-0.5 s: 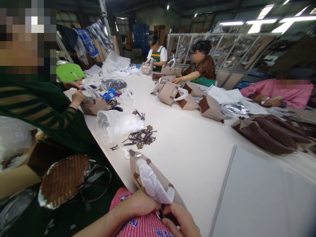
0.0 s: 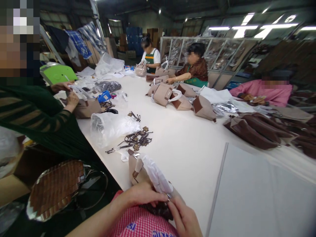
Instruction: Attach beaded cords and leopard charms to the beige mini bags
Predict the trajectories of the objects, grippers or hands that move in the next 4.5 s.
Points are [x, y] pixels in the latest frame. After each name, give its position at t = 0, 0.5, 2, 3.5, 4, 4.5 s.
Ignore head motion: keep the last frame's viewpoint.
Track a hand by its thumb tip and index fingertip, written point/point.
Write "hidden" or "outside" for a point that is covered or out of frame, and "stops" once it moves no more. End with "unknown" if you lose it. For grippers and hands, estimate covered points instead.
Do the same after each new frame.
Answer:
beige mini bag with white-wrapped handles: [151, 181] [148, 178] [150, 177] [149, 181] [148, 179] [150, 174]
leopard charm with ring and beaded cord: [162, 209] [164, 207] [168, 213] [160, 194] [159, 198] [168, 201]
left hand: [165, 203]/[166, 202] [168, 198]/[170, 196] [161, 199]/[164, 190] [156, 199]/[154, 205] [154, 193]/[152, 197] [164, 185]/[163, 188]
right hand: [168, 205]/[165, 207] [171, 196]/[169, 196] [168, 195]/[168, 196] [163, 191]/[158, 188] [163, 199]/[158, 200] [171, 207]/[165, 196]

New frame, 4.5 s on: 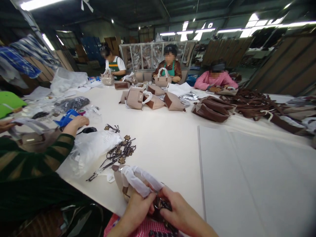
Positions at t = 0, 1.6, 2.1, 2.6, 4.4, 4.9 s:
beige mini bag with white-wrapped handles: [139, 186] hidden hidden [148, 190] stops
leopard charm with ring and beaded cord: [162, 206] hidden hidden hidden hidden [155, 205]
white strip of tag fasteners: [109, 176] [109, 176] [113, 174] [106, 135] [118, 156] [118, 156]
left hand: [155, 191]/[156, 194] [104, 188]/[110, 187] [110, 174]/[110, 174] [107, 134]/[108, 137] [179, 214]/[174, 224] [149, 207]/[151, 216]

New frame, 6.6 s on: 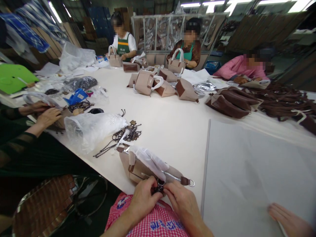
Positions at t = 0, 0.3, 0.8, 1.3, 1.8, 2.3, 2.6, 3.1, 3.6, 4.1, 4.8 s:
leopard charm with ring and beaded cord: [159, 188] [159, 188] [159, 188] [159, 190] [160, 194] [160, 194] [161, 194] [161, 195] [161, 195] [164, 195] [163, 193]
thin clear plastic tag fastener: [164, 188] hidden hidden hidden hidden hidden hidden [165, 198] [166, 195] [172, 181] hidden
left hand: [159, 194]/[157, 192] [159, 194]/[157, 191] [159, 195]/[158, 189] [160, 195]/[160, 190] [156, 189]/[159, 189] [156, 190]/[160, 190] [157, 184]/[159, 190] [163, 193]/[162, 203] [160, 181]/[164, 184] [159, 181]/[164, 179] [156, 180]/[161, 174]
right hand: [166, 188]/[164, 191] [167, 188]/[167, 192] [167, 186]/[166, 190] [165, 186]/[165, 190] [166, 187]/[163, 190] [166, 187]/[165, 191] [166, 187]/[165, 191] [165, 193]/[159, 194] [168, 192]/[169, 194] [171, 183]/[172, 183] [169, 175]/[161, 173]

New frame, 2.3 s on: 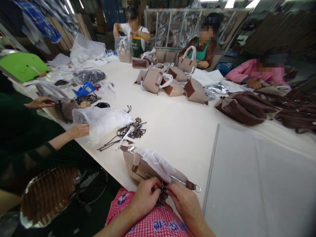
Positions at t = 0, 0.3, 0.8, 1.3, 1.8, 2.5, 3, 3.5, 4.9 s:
leopard charm with ring and beaded cord: [162, 195] [163, 195] [163, 196] [163, 196] [166, 197] [165, 194] [167, 194] [169, 193] [167, 189]
thin clear plastic tag fastener: hidden hidden [168, 201] [169, 197] [176, 184] hidden hidden hidden hidden
left hand: [158, 190]/[162, 191] [159, 185]/[162, 191] [167, 196]/[165, 206] [164, 182]/[167, 186] [162, 182]/[167, 181] [159, 181]/[164, 175] [162, 180]/[168, 169] [154, 178]/[159, 178] [164, 176]/[165, 172]
right hand: [169, 188]/[167, 193] [169, 189]/[168, 192] [168, 195]/[162, 196] [171, 194]/[172, 197] [175, 185]/[175, 185] [173, 177]/[164, 174] [172, 177]/[165, 176] [175, 186]/[171, 187] [170, 185]/[166, 186]

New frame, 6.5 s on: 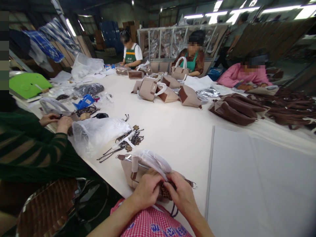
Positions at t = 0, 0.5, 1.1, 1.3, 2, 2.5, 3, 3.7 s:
beige mini bag with white-wrapped handles: [150, 174] [150, 174] [149, 180] [149, 181] [151, 178] stops
leopard charm with ring and beaded cord: [165, 192] [167, 192] [168, 204] [170, 208] [172, 203] stops
thin clear plastic tag fastener: hidden hidden [167, 193] [166, 191] [175, 183] [171, 188] [171, 195] [175, 183]
left hand: [159, 188]/[166, 186] [160, 184]/[162, 188] [159, 197]/[159, 206] [162, 208]/[167, 211] [170, 195]/[169, 205] [171, 196]/[173, 206] [167, 195]/[169, 201] [169, 197]/[173, 197]
right hand: [167, 182]/[165, 181] [169, 182]/[166, 179] [174, 200]/[173, 194] [176, 197]/[174, 196] [181, 194]/[179, 192] [175, 193]/[173, 194] [177, 197]/[174, 198] [181, 185]/[177, 187]

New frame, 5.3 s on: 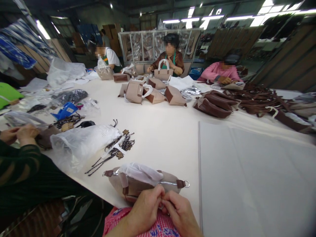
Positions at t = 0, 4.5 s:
beige mini bag with white-wrapped handles: [143, 183] [136, 149]
left hand: [160, 199]/[164, 203] [147, 151]/[151, 149]
right hand: [164, 200]/[163, 209] [146, 141]/[151, 139]

